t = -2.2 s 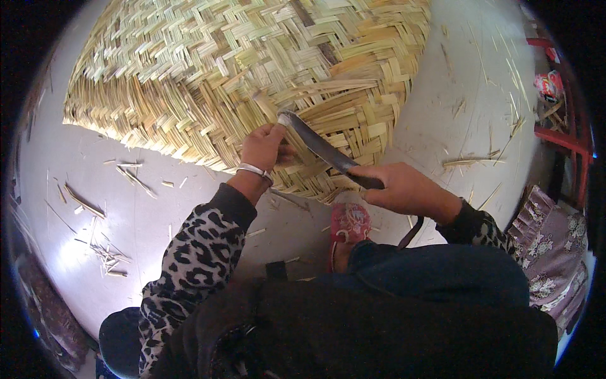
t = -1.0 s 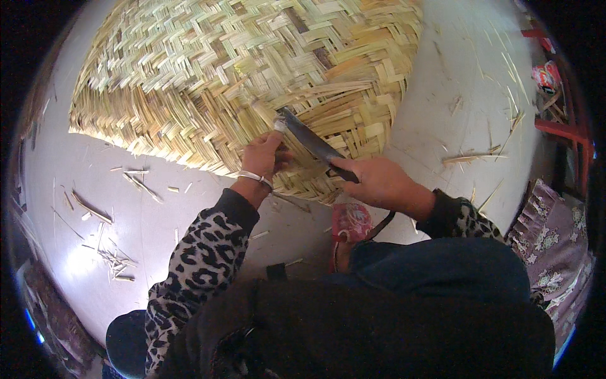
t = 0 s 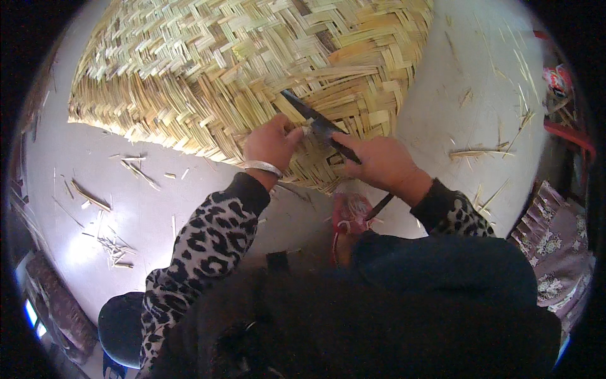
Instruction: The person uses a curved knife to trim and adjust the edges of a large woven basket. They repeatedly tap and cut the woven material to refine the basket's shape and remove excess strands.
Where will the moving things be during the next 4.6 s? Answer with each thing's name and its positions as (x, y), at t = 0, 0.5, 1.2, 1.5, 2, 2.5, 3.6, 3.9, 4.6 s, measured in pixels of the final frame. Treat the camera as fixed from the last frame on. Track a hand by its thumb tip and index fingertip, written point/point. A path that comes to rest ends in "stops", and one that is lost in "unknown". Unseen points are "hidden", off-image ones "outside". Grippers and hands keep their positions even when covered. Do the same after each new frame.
curved dark knife: (325, 129) (348, 144) (273, 129) (238, 108) (171, 77) (144, 64) (280, 102) (288, 121) (291, 128)
long tan bamboo strip: (90, 196) (90, 196) (90, 196) (90, 196) (90, 196) (90, 196) (107, 207) (111, 186) (141, 178)
left hand: (301, 132)/(288, 134) (267, 114)/(267, 117) (231, 165)/(228, 168) (199, 144)/(196, 148) (142, 106)/(137, 107) (165, 226)/(165, 221) (129, 210)/(129, 212) (129, 211)/(127, 214) (162, 204)/(164, 213)
right hand: (350, 166)/(338, 138) (407, 175)/(385, 155) (317, 111)/(293, 117) (280, 88)/(254, 97) (199, 70)/(182, 73) (180, 74)/(168, 62) (318, 135)/(311, 111) (326, 156)/(317, 131) (331, 167)/(325, 140)

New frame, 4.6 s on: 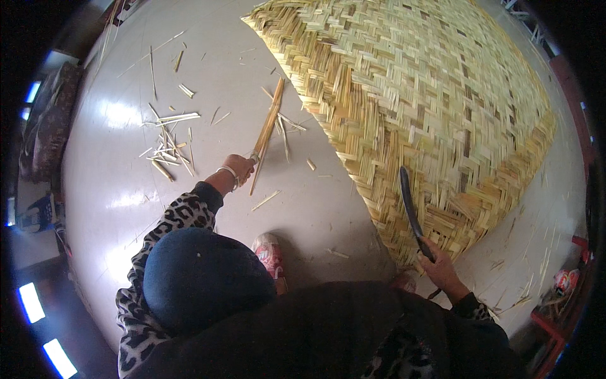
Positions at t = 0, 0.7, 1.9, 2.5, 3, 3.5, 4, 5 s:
curved dark knife: (413, 216) (412, 215) (405, 208) (406, 208) (406, 208) (404, 211) (407, 223) (384, 221)
long tan bamboo strip: (268, 133) (290, 161) (393, 110) (386, 111) (402, 124) (389, 117) (391, 120) (383, 125)
left hand: (259, 168)/(250, 174) (283, 191)/(283, 195) (387, 149)/(380, 146) (385, 145)/(381, 144) (388, 151)/(384, 145) (385, 148)/(383, 145) (385, 146)/(384, 145) (383, 142)/(379, 141)
right hand: (420, 257)/(423, 238) (417, 256)/(420, 236) (411, 255)/(415, 232) (411, 253)/(415, 229) (412, 255)/(417, 230) (413, 257)/(415, 234) (426, 262)/(419, 245) (389, 269)/(391, 247)

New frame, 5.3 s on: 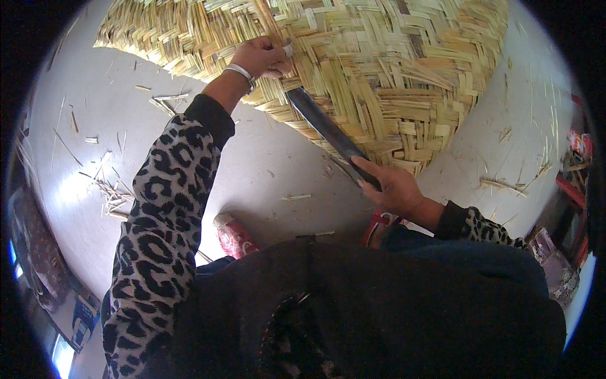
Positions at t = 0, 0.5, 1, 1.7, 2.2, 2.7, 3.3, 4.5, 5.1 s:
curved dark knife: (333, 135) (332, 134) (333, 136) (365, 142) (313, 38) (312, 37) (320, 28) (326, 63) (321, 50)
long tan bamboo strip: (275, 34) (273, 41) (280, 45) (279, 34) (270, 20) (266, 14) (286, 52) (281, 58) (284, 61)
short bamboo offcut: hidden hidden hidden hidden hidden hidden (306, 185) (270, 231) (270, 231)
left hand: (285, 51)/(282, 52) (266, 4)/(265, 11) (272, 14)/(274, 18) (260, 10)/(261, 0) outside outside (299, 154)/(308, 134) (263, 25)/(266, 34) (272, 28)/(273, 37)
right hand: (367, 188)/(357, 159) (368, 190)/(358, 157) (369, 190)/(358, 158) (431, 184)/(405, 155) (377, 64)/(347, 41) (362, 57)/(343, 39) (359, 53)/(351, 38) (360, 101)/(349, 85) (354, 80)/(348, 70)

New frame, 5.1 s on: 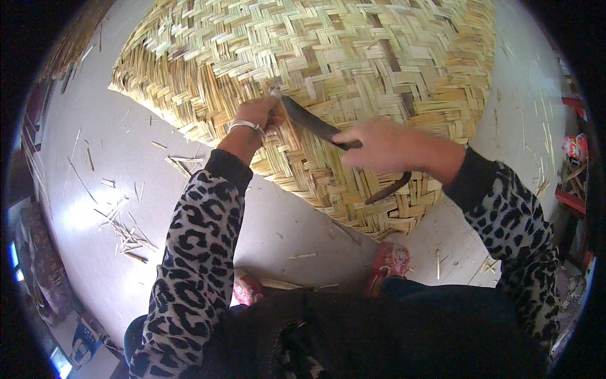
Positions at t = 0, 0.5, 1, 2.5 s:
curved dark knife: (320, 127) (318, 116) (311, 126) (326, 141)
left hand: (275, 96)/(277, 105) (279, 101)/(279, 108) (280, 102)/(278, 111) (229, 116)/(239, 130)
right hand: (349, 158)/(344, 143) (354, 140)/(350, 133) (336, 157)/(331, 142) (368, 186)/(354, 159)

